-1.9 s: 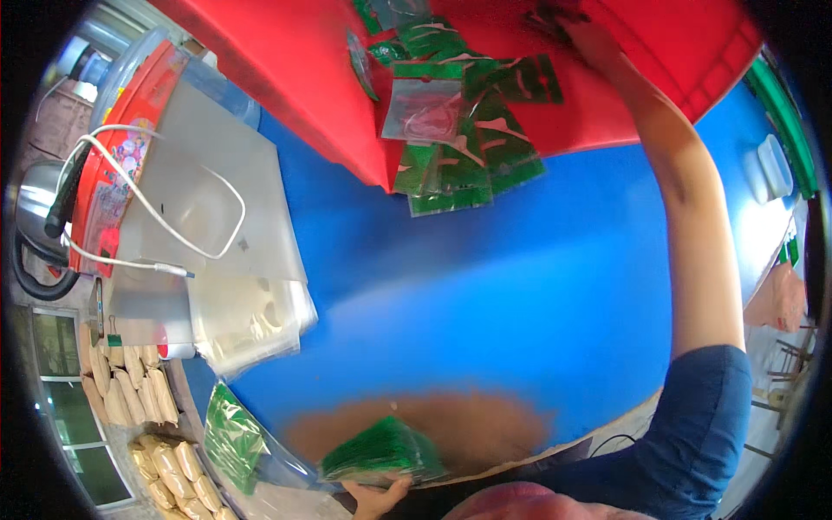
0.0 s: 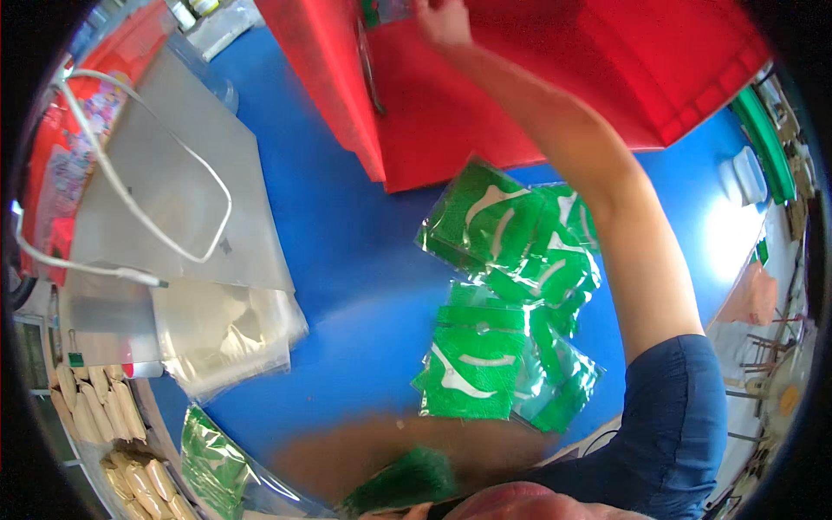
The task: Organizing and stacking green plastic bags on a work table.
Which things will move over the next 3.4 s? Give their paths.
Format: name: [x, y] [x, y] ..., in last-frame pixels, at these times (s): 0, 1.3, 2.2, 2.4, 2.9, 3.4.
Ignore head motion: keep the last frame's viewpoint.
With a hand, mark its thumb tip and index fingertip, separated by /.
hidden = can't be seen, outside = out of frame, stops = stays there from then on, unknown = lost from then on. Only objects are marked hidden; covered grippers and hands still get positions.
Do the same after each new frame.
stack of green plastic bags: [400, 481] [359, 444] [385, 502] [382, 517] [388, 501] [395, 495]
green and clear plastic bag: [389, 10] [386, 87] [420, 470] hidden hidden hidden
green plastic bag: [471, 372] [471, 372] [440, 382] [402, 468] [411, 487] hidden
green and clear plastic bag: hidden hidden hidden [481, 453] [498, 451] [490, 443]
left hand: [423, 493]/[402, 480] [385, 473]/[339, 447] [374, 519]/[378, 498] outside/[379, 513] outside/[391, 495] outside/[401, 491]
right hand: [395, 5]/outside [406, 67]/[391, 80] [430, 436]/[427, 384] [439, 490]/[435, 473] [438, 422]/[463, 376] [463, 421]/[478, 391]

